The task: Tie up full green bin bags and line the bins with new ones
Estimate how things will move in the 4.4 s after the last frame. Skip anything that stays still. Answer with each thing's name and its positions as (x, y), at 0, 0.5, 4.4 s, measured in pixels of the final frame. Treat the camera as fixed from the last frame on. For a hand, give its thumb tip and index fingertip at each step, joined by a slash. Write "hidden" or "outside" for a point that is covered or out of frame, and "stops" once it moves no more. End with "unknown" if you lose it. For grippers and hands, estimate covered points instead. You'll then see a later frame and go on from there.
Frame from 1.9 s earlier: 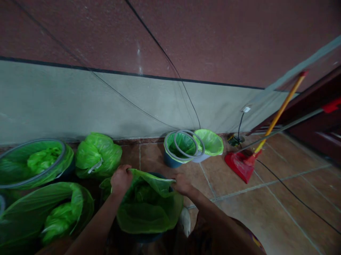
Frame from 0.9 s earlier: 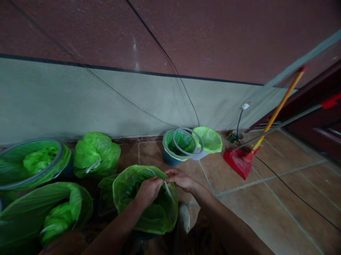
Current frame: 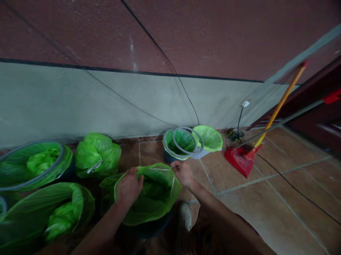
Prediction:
left hand: (140, 176)/(138, 172) (126, 190)/(128, 194) (138, 191)/(136, 194)
right hand: (173, 168)/(170, 167) (172, 166)/(170, 163) (159, 178)/(158, 179)

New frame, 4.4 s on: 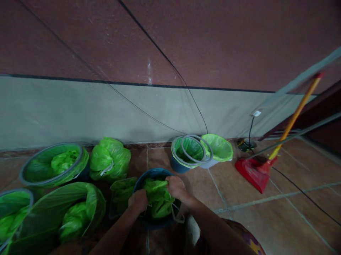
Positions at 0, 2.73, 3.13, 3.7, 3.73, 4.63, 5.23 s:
green bin bag with white drawstring: (159, 198) (161, 194) (162, 204) (165, 198) stops
left hand: (147, 196)/(145, 199) (139, 172)/(143, 173) (159, 181)/(165, 177) (160, 180)/(162, 186) (158, 178)/(161, 184) (163, 180)/(165, 189) (161, 186)/(166, 188)
right hand: (168, 185)/(166, 185) (185, 163)/(185, 168) unknown

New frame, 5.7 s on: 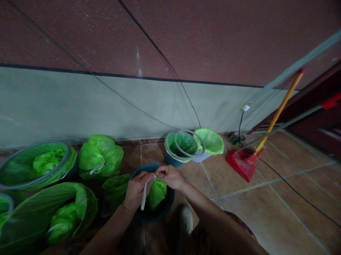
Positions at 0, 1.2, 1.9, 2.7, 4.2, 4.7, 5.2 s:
left hand: (152, 179)/(156, 178) (155, 178)/(156, 180) (151, 173)/(154, 173) (150, 171)/(149, 178) (150, 182)/(150, 173) (149, 178)/(149, 169) (146, 180)/(151, 175)
right hand: (158, 176)/(154, 178) (153, 174)/(151, 161) (149, 182)/(150, 168) (151, 187)/(149, 189) (150, 179)/(154, 182) (152, 177)/(154, 177) (155, 181)/(152, 188)

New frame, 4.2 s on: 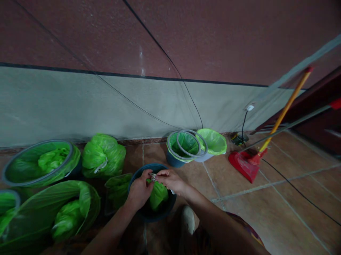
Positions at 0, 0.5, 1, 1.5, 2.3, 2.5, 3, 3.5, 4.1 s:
left hand: (152, 182)/(153, 172) (152, 177)/(151, 169) (149, 179)/(153, 174) (148, 180)/(151, 182) (150, 182)/(156, 179) (151, 183)/(156, 179) (152, 182)/(156, 177) (151, 180)/(153, 180) (149, 180)/(152, 181)

